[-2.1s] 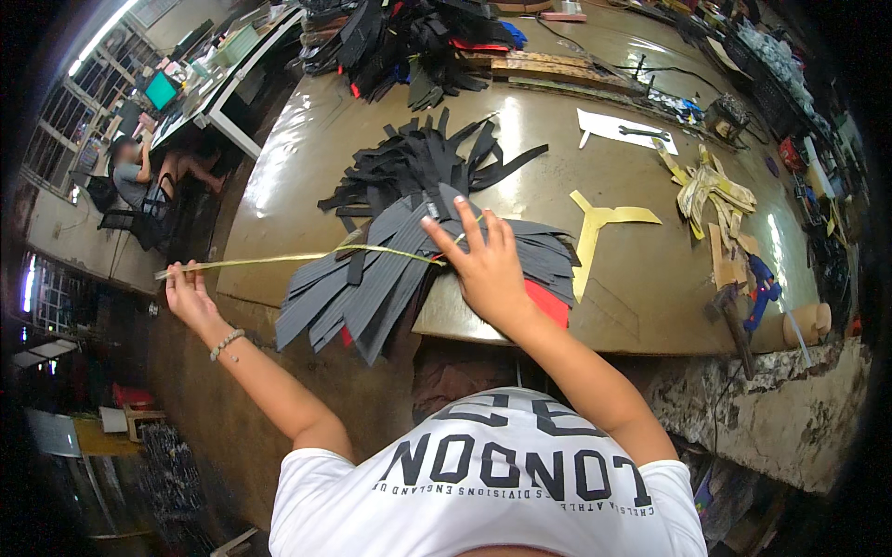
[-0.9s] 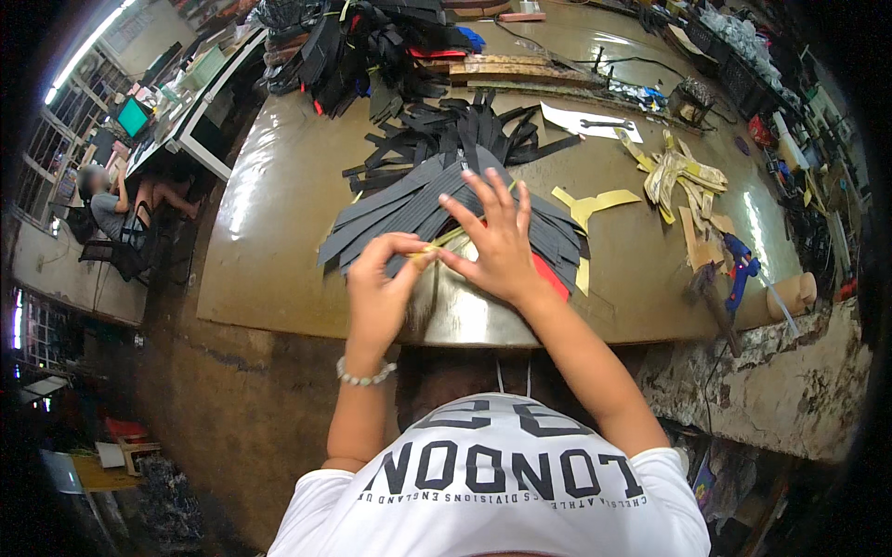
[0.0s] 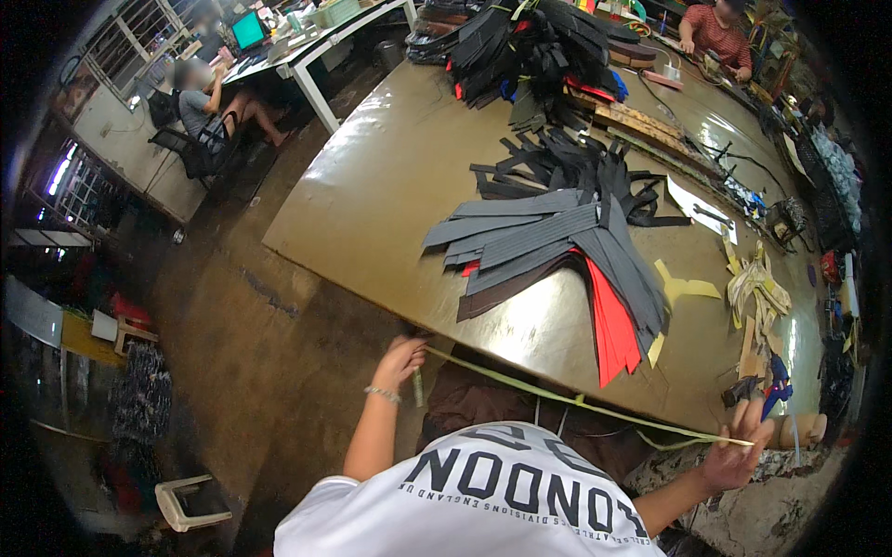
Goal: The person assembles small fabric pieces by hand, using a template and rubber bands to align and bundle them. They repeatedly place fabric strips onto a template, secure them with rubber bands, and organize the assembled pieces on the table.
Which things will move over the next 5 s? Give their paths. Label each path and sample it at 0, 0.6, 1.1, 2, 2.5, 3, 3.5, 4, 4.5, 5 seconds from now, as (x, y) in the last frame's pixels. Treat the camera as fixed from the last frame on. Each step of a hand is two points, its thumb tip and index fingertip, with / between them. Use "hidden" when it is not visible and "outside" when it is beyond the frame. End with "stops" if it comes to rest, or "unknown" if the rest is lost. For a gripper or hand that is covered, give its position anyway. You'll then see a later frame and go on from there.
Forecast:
yellow-green tie strip: (574, 401) (506, 401) (403, 324) hidden hidden hidden hidden hidden hidden hidden
small purple thread snips: hidden hidden hidden hidden hidden (762, 377) (765, 353) (631, 236) (615, 239) (604, 239)
left hand: (420, 338)/(417, 344) (360, 345)/(365, 339) (289, 269)/(288, 264) (351, 291)/(361, 286) (322, 228)/(304, 214) (559, 282)/(582, 206) (604, 271)/(602, 230) (604, 253)/(591, 227) (591, 229)/(584, 232) (587, 225)/(582, 228)
right hand: (759, 442)/(746, 446) (680, 422)/(676, 427) (517, 395)/(518, 389) (496, 389)/(495, 383) (710, 422)/(706, 409) (759, 382)/(761, 385) (760, 355)/(754, 364) (630, 242)/(622, 252) (612, 248)/(617, 254) (605, 243)/(611, 252)

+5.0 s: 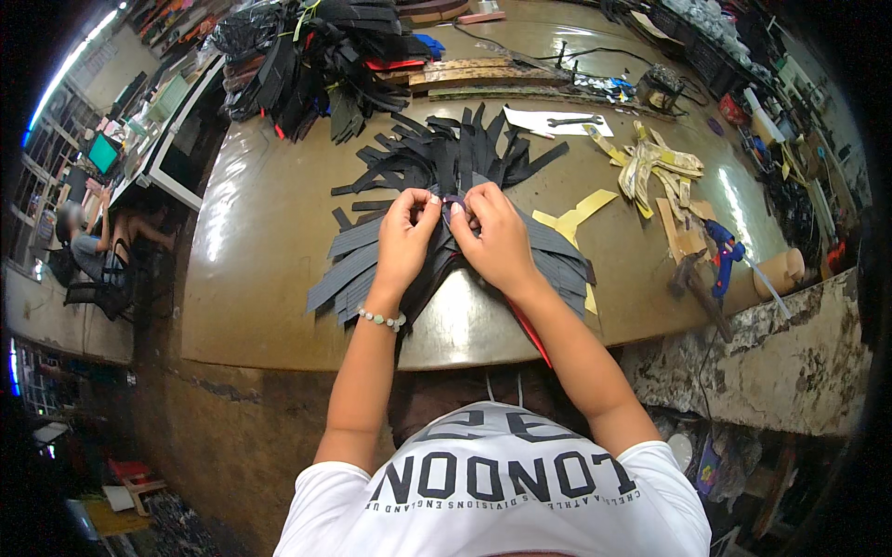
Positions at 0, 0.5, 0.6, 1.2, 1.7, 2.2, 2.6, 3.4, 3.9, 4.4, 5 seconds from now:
small purple thread snips: (453, 206) (470, 187) (485, 172) (588, 154) (450, 206) (442, 221) (443, 215) (518, 173) (481, 187) (460, 212) (482, 191)
gray Y-shaped strap with black tail: hidden (455, 211) (455, 211) (440, 215) (447, 221) (441, 224) (442, 225) (275, 177) (280, 251) stops
left hand: (434, 200)/(432, 204) (378, 191)/(391, 199) (452, 268)/(450, 271) (428, 216)/(431, 214) (437, 223)/(436, 227) (429, 227)/(429, 234) (416, 224)/(421, 233) (269, 191)/(267, 196) (430, 222)/(427, 196) (424, 228)/(418, 222) (433, 264)/(431, 262)
right hand: (455, 210)/(467, 215) (469, 190)/(472, 204) (488, 178)/(480, 193) (583, 162)/(565, 144) (461, 207)/(461, 196) (452, 224)/(452, 211) (459, 212)/(458, 202) (529, 177)/(513, 193) (492, 190)/(487, 206) (466, 213)/(475, 217) (488, 195)/(488, 205)

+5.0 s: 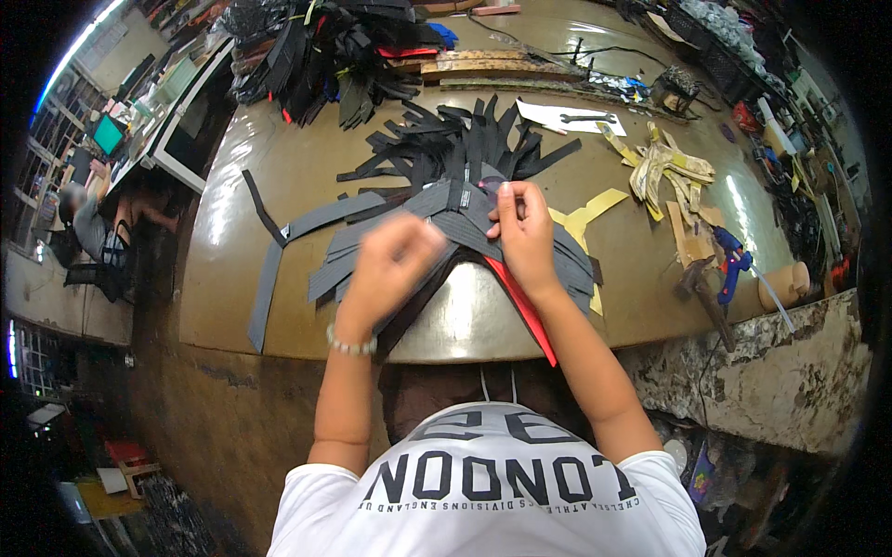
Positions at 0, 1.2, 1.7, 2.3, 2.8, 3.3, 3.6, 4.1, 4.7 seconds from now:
small purple thread snips: (492, 184) (490, 189) (472, 196) (459, 208) (502, 177) (527, 172) (537, 170) (495, 188) (481, 179)
gray Y-shaped strap with black tail: (460, 201) (454, 196) (450, 201) (447, 197) (453, 202) (449, 199) (280, 138) (276, 235) (276, 235)
left hand: (439, 256)/(437, 254) (446, 215)/(438, 189) (435, 216)/(428, 203) (431, 213)/(424, 214) (444, 215)/(444, 193) (443, 214)/(445, 186) (296, 162)/(285, 156) (417, 203)/(407, 190) (455, 185)/(443, 185)
right hand: (498, 188)/(497, 198) (495, 186)/(492, 197) (478, 196)/(485, 204) (450, 209)/(463, 212) (512, 175)/(501, 185) (546, 172)/(525, 179) (551, 176)/(532, 180) (503, 189)/(501, 199) (487, 175)/(488, 189)

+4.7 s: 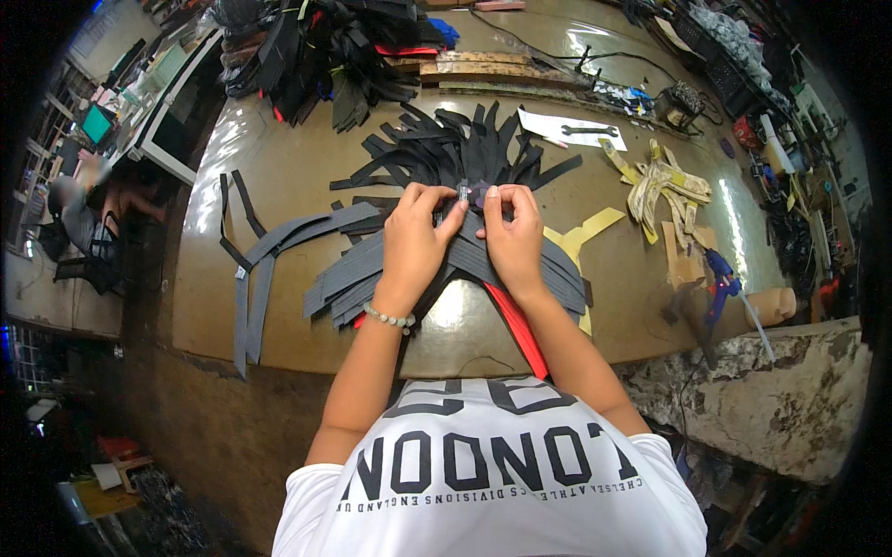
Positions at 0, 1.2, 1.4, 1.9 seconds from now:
small purple thread snips: (479, 195) (473, 212) (465, 224) (482, 198)
left hand: (453, 201)/(441, 200) (450, 233)/(442, 221) (442, 237)/(434, 232) (347, 229)/(335, 223)
right hand: (486, 191)/(485, 205) (482, 205)/(487, 216) (473, 216)/(478, 224) (486, 197)/(484, 206)

